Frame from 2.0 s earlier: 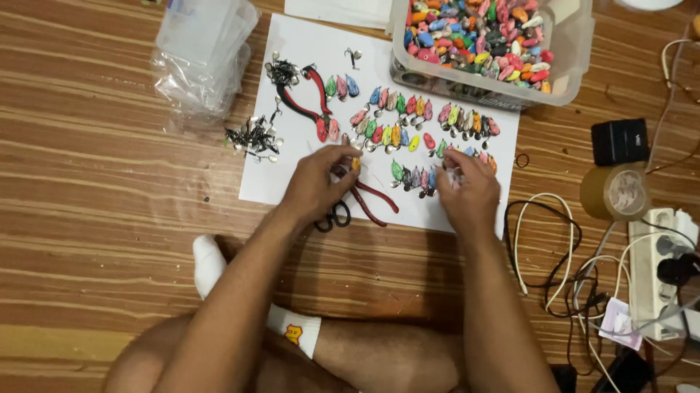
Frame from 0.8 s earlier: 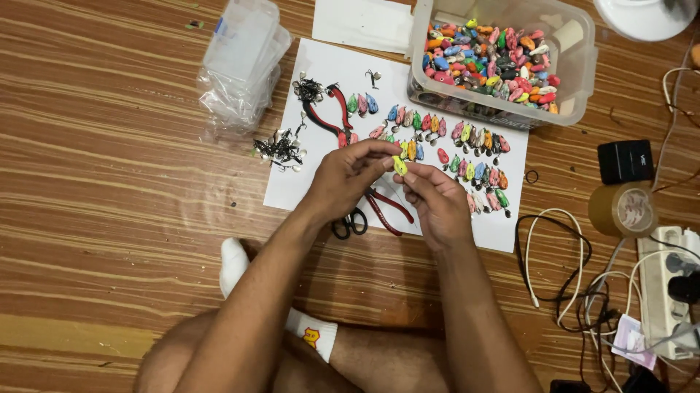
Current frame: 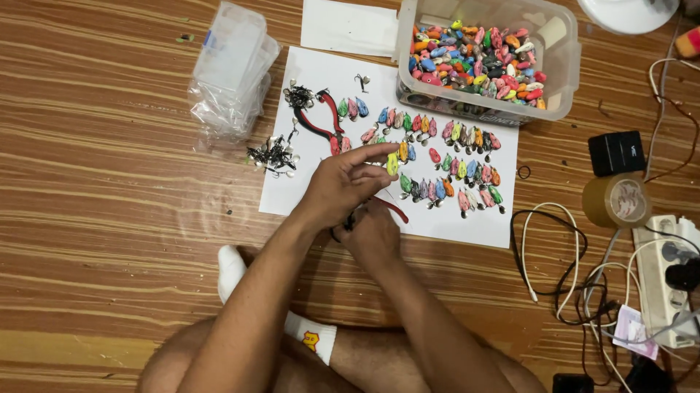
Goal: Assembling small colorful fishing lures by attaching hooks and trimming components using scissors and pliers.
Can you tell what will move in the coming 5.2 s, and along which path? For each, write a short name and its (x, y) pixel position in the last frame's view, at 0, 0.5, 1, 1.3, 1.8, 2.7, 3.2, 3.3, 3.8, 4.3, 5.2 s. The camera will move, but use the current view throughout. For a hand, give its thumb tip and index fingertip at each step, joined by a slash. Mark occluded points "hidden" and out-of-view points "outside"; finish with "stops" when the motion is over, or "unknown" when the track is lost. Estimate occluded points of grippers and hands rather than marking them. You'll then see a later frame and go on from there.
yellow lure body: (393, 164) (394, 161) (381, 161) (369, 154) (364, 145) (360, 164) (369, 164) (372, 169) (396, 190) stops
black-handled scissors: (350, 218) (439, 211) (421, 208) (409, 220) (399, 218) (408, 226) (431, 209) (426, 209) (415, 207) stops
left hand: (387, 184)/(393, 149) (388, 164)/(385, 151) (376, 155)/(382, 137) (362, 154)/(373, 137) (353, 145)/(367, 133) (355, 161)/(359, 150) (364, 166)/(369, 152) (369, 168)/(373, 156) (387, 200)/(389, 178) (392, 201)/(391, 182) (388, 203)/(382, 186)
right hand: (340, 228)/(358, 228) (437, 221)/(428, 224) (424, 236)/(406, 242) (422, 254)/(405, 260) (414, 254)/(398, 264) (430, 260)/(418, 275) (431, 256)/(434, 246) (420, 259)/(440, 247) (422, 248)/(441, 224) (419, 249)/(438, 223) (426, 247)/(445, 222)

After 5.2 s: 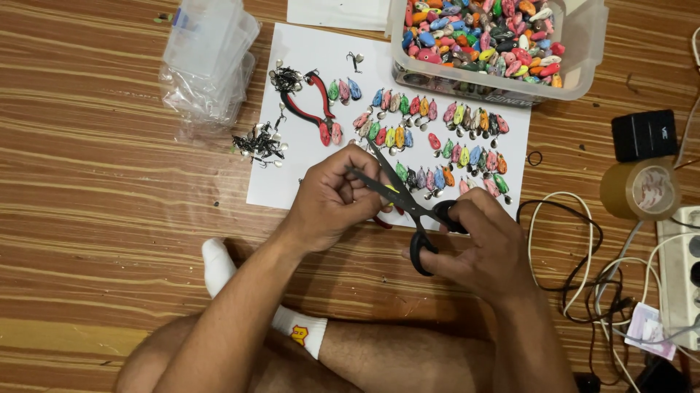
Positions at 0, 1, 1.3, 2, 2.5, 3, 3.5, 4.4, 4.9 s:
yellow lure body: (390, 194) (395, 199) (394, 204) (407, 193) (426, 200) (432, 211) (428, 209) (366, 161) (315, 159)
black-handled scissors: (413, 209) (414, 210) (412, 209) (474, 178) (460, 185) (467, 205) (478, 187) (446, 163) (413, 165)
left hand: (381, 203)/(373, 185) (382, 210)/(369, 193) (384, 203)/(371, 189) (407, 207)/(409, 180) (415, 215)/(424, 192) (424, 219)/(425, 207) (422, 220)/(428, 196) (362, 177)/(366, 147) (321, 170)/(322, 160)
right hand: (424, 250)/(446, 223) (419, 258)/(444, 230) (409, 250)/(444, 233) (431, 213)/(452, 190) (432, 209)/(474, 187) (435, 215)/(484, 199) (446, 220)/(487, 197) (430, 190)/(439, 191) (409, 192)/(433, 194)

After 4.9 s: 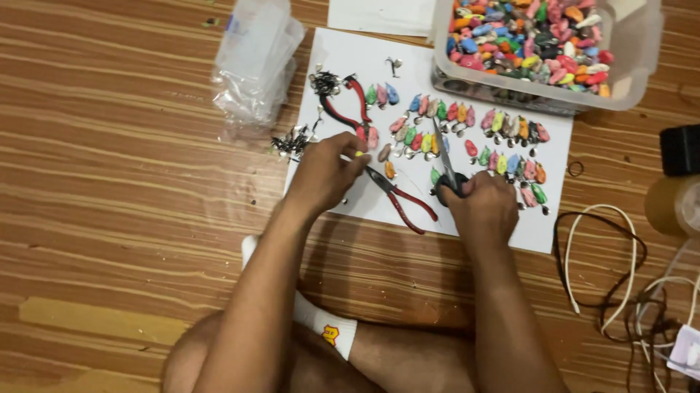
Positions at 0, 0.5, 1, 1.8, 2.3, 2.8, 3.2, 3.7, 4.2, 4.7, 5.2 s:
yellow lure body: (359, 154) (363, 143) (364, 155) (415, 184) (411, 180) (413, 176) (412, 178) (413, 177) (400, 166) (400, 161) (400, 168)
black-handled scissors: (448, 169) (466, 166) stops
fishing hook with silver spinner blade: (345, 200) hidden hidden (440, 184) (427, 190) (430, 176) (429, 175) (426, 173) (430, 167) (434, 161) (438, 154)
left hand: (364, 164)/(366, 155) (372, 153)/(380, 145) (390, 149)/(398, 147) (435, 184)/(439, 178) (434, 187)/(435, 178) (437, 177)/(438, 169) (437, 182)/(439, 171) (437, 177)/(436, 170) (431, 164)/(427, 149) (439, 160)/(435, 146) (435, 165)/(433, 153)
right hand: (444, 194)/(469, 197) (371, 199)/(372, 187) (358, 206)/(363, 198) (459, 200)/(468, 180) (488, 175)/(493, 166) (483, 175)/(488, 168) (487, 172)/(493, 164) (491, 172)/(496, 163) (465, 177)/(468, 164) (428, 171)/(433, 177) (420, 171)/(429, 173)

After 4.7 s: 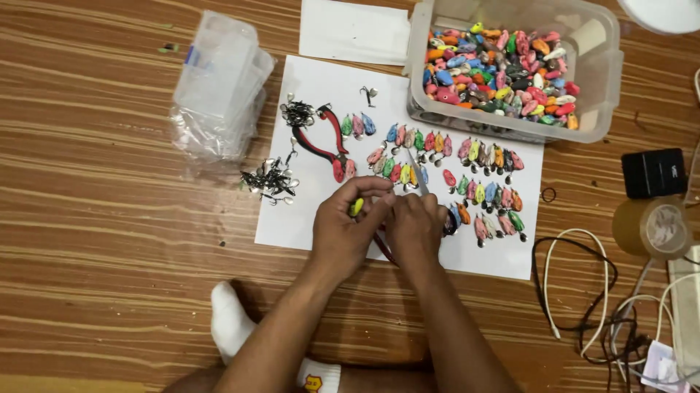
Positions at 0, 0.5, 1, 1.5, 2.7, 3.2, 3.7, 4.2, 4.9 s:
yellow lure body: (357, 206) (358, 212) (357, 209) (362, 214) (388, 242) (397, 255) hidden hidden hidden
fishing hook with silver spinner blade: (399, 198) (399, 193) (393, 192) hidden (432, 237) (431, 255) (436, 249) (425, 257) (424, 239)
short thin threading line: hidden hidden hidden hidden hidden hidden (441, 251) (428, 255) (460, 240)
left hand: (396, 204)/(391, 189) (392, 208)/(390, 195) (392, 203)/(389, 189) (395, 209)/(392, 194) (424, 250)/(433, 239) (430, 273)/(427, 230) (426, 254)/(425, 240) (423, 254)/(420, 260) (413, 243)/(413, 225)
right hand: (387, 204)/(393, 210) (380, 205)/(389, 206) (393, 208)/(402, 206) (395, 207)/(402, 208) (520, 314)/(513, 303) (443, 265)/(430, 258) (448, 257)/(446, 251) (435, 260)/(433, 252) (489, 260)/(492, 256)

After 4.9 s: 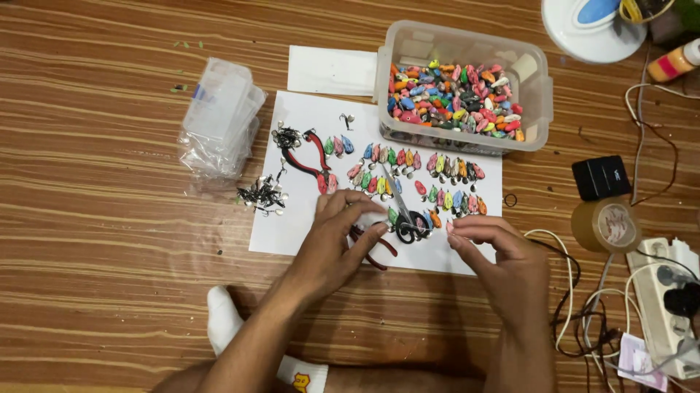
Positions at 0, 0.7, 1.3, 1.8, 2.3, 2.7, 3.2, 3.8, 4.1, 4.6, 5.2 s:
yellow lure body: hidden (374, 213) (365, 206) (378, 220) (378, 223) (379, 225) (379, 224) (377, 224) (380, 226) (378, 227) (380, 236)
left hand: (383, 231)/(383, 216) (363, 217)/(374, 184) (350, 207)/(369, 189) (361, 218)/(381, 207) (365, 221)/(382, 210) (367, 227)/(383, 212) (367, 225)/(383, 212) (364, 224)/(381, 210) (368, 227)/(382, 213) (368, 228)/(380, 215) (366, 237)/(378, 226)
right hand: (452, 243)/(454, 240) (406, 245)/(407, 236) (393, 253)/(394, 239) (391, 253)/(392, 240) (388, 252)/(391, 240) (390, 252)/(392, 241) (391, 251)/(391, 240) (389, 251)/(390, 239) (391, 250)/(392, 240) (396, 247)/(393, 242) (394, 252)/(390, 248)

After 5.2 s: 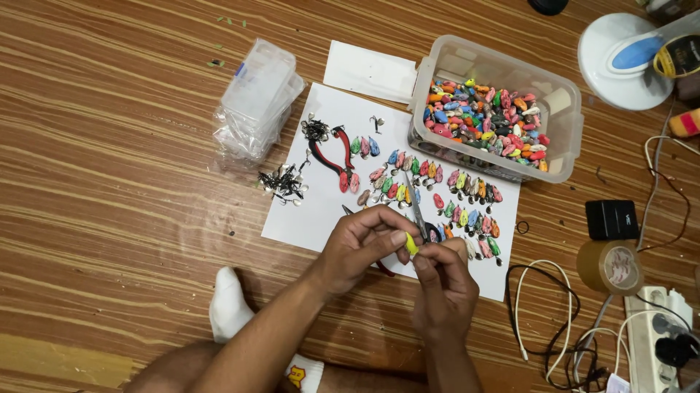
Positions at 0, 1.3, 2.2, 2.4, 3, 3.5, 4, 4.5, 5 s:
yellow lure body: (410, 243) (412, 251) (418, 248) (426, 255) (406, 228) (411, 240) (416, 246) (415, 249) (414, 257)
left hand: (400, 242)/(412, 233) (409, 266)/(412, 240) (412, 257)/(429, 243) (418, 264)/(441, 254) (399, 233)/(412, 215) (400, 241)/(417, 232) (404, 247)/(421, 235) (405, 251)/(419, 237) (403, 256)/(413, 249)
right hand: (420, 261)/(416, 256) (403, 272)/(407, 265) (410, 257)/(418, 251) (415, 257)/(421, 244) (417, 259)/(417, 240) (413, 266)/(418, 256) (419, 269)/(423, 264) stops

